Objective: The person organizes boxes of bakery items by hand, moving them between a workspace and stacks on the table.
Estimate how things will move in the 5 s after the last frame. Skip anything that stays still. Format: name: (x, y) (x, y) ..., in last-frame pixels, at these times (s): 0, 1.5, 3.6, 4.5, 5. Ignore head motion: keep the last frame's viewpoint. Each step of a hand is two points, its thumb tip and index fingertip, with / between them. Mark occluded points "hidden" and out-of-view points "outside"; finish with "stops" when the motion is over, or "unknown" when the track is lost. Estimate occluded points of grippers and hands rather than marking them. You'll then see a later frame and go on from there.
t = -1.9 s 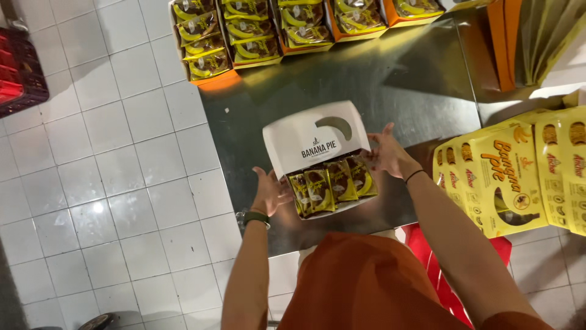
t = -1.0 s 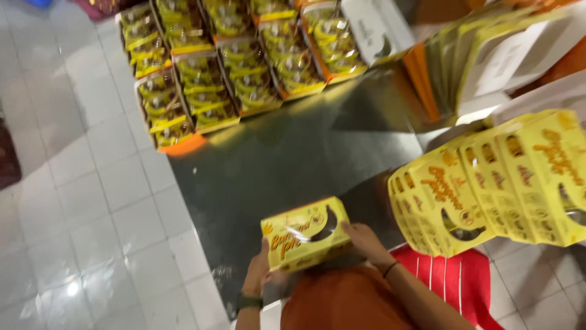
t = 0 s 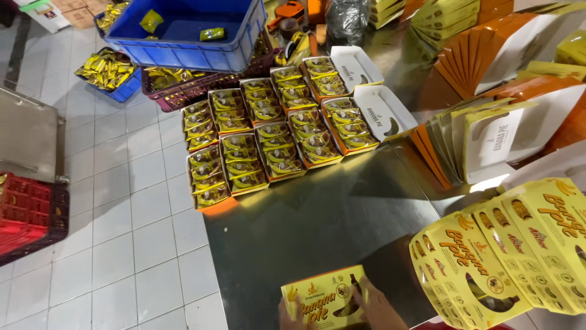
yellow Banana Pie box: (325, 300) (453, 286) (486, 264) stops
yellow Banana Pie box: (349, 125) (349, 125) (350, 148) (362, 130) (365, 125)
left hand: (302, 302)/(290, 298) (433, 237)/(426, 248) (306, 295)/(301, 301) (282, 188)/(274, 189) (355, 154)/(352, 162)
right hand: (365, 318)/(350, 288) outside (365, 180)/(375, 180) (392, 145)/(413, 138) (394, 149)/(401, 138)

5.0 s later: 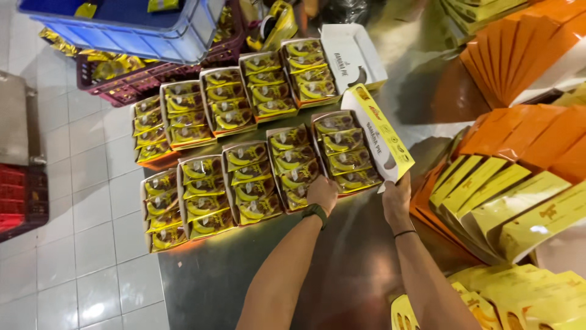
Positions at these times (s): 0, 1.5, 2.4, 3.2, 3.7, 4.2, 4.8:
yellow Banana Pie box: (352, 151) outside outside outside outside outside outside
left hand: (337, 186)/(334, 193) outside outside outside outside outside/(456, 324) outside
right hand: (388, 185)/(400, 169) (339, 327)/(327, 318) outside outside outside outside outside

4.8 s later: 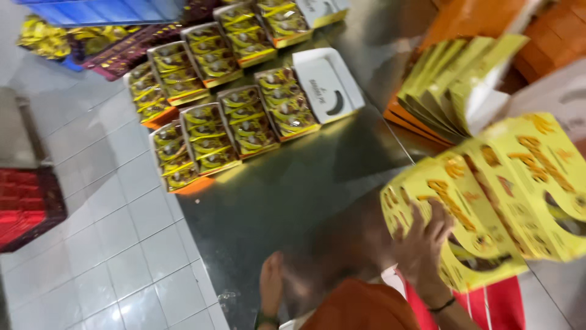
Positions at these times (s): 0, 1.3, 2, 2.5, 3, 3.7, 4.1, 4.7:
yellow Banana Pie box: (287, 102) (281, 87) (293, 246) (290, 251) (299, 257) (301, 261) (306, 255) (476, 233)
left hand: (276, 258)/(278, 255) (262, 122)/(266, 124) (313, 287)/(304, 279) (245, 230)/(261, 232) (263, 269)/(274, 273) (263, 282)/(272, 287) (258, 267)/(273, 263) (433, 185)/(432, 175)
right hand: (396, 225)/(410, 204) (322, 112)/(330, 102) (326, 242)/(317, 226) (325, 260)/(316, 236) (338, 261)/(340, 243) (341, 273)/(338, 265) (348, 289)/(349, 268) (468, 300)/(473, 305)

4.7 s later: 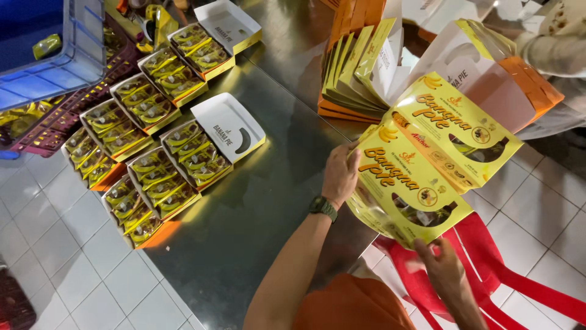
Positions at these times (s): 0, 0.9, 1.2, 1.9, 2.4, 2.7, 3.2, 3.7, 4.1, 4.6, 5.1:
yellow Banana Pie box: (407, 186) (410, 174) (412, 175) (414, 179) (411, 173) (407, 174) stops
left hand: (359, 157)/(361, 149) (383, 131)/(381, 130) (378, 130)/(375, 142) (381, 129)/(378, 132) (319, 151)/(325, 146) (272, 237)/(280, 233) (259, 304)/(267, 298) (257, 296)/(265, 290) (297, 236)/(301, 229) (347, 171)/(345, 164) (346, 168)/(347, 164)
right hand: (421, 246)/(431, 250) (384, 219)/(378, 188) (385, 217)/(385, 188) (463, 207)/(455, 204) (446, 207)/(485, 189) (354, 200)/(356, 164) (346, 173)/(346, 165) (347, 167)/(350, 168) (376, 145)/(377, 134) (382, 140)/(378, 126) (380, 139)/(376, 131)

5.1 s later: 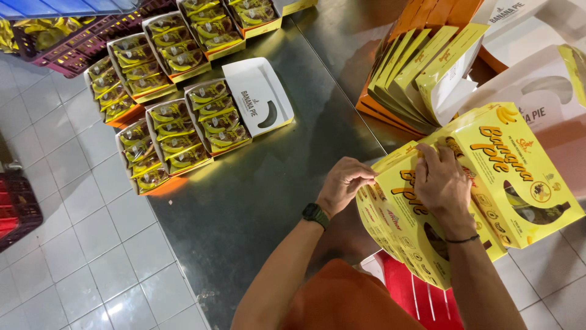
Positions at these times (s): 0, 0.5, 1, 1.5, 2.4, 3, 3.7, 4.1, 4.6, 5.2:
yellow Banana Pie box: (435, 211) (433, 211) (431, 215) (433, 195) stops
yellow Banana Pie box: (218, 116) (218, 116) (218, 116) (218, 116) (219, 117) (233, 131) (257, 256) (266, 256) (273, 258) (276, 264)
left hand: (375, 184)/(377, 180) (370, 183)/(372, 183) (351, 197)/(358, 187) (234, 227)/(241, 223) (203, 145)/(208, 151) (223, 163)/(225, 162) (292, 277)/(281, 263) (218, 277)/(223, 268) (242, 254)/(239, 242) (254, 291)/(252, 282)
right hand: (423, 165)/(420, 153) (422, 165)/(420, 153) (417, 172)/(416, 159) (267, 157)/(266, 165) (274, 124)/(280, 121) (273, 165)/(282, 140) (290, 256)/(277, 239) (298, 247)/(301, 220) (306, 240)/(297, 227) (310, 271)/(320, 256)

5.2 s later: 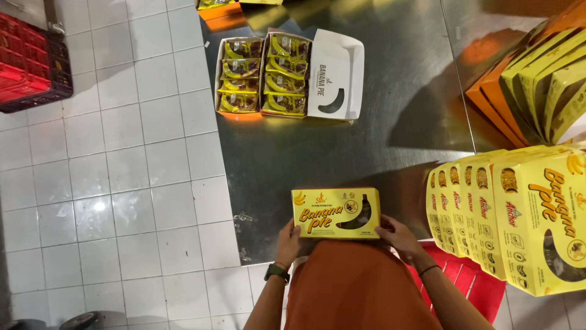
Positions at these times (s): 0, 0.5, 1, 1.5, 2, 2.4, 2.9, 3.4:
yellow Banana Pie box: (336, 213) (335, 211) (339, 206) (361, 201) outside outside outside outside
left hand: (305, 229)/(301, 221) (312, 231)/(289, 214) (320, 231)/(301, 213) (303, 200)/(306, 199) (546, 165)/(567, 164) outside/(562, 162) (580, 164)/(555, 169) (341, 183)/(347, 183)
right hand: (369, 230)/(375, 221) (365, 239)/(380, 238) (357, 233)/(376, 203) (395, 234)/(390, 219) (550, 309)/(525, 303) (544, 278)/outside (522, 260)/(576, 239) (524, 242)/(569, 228)

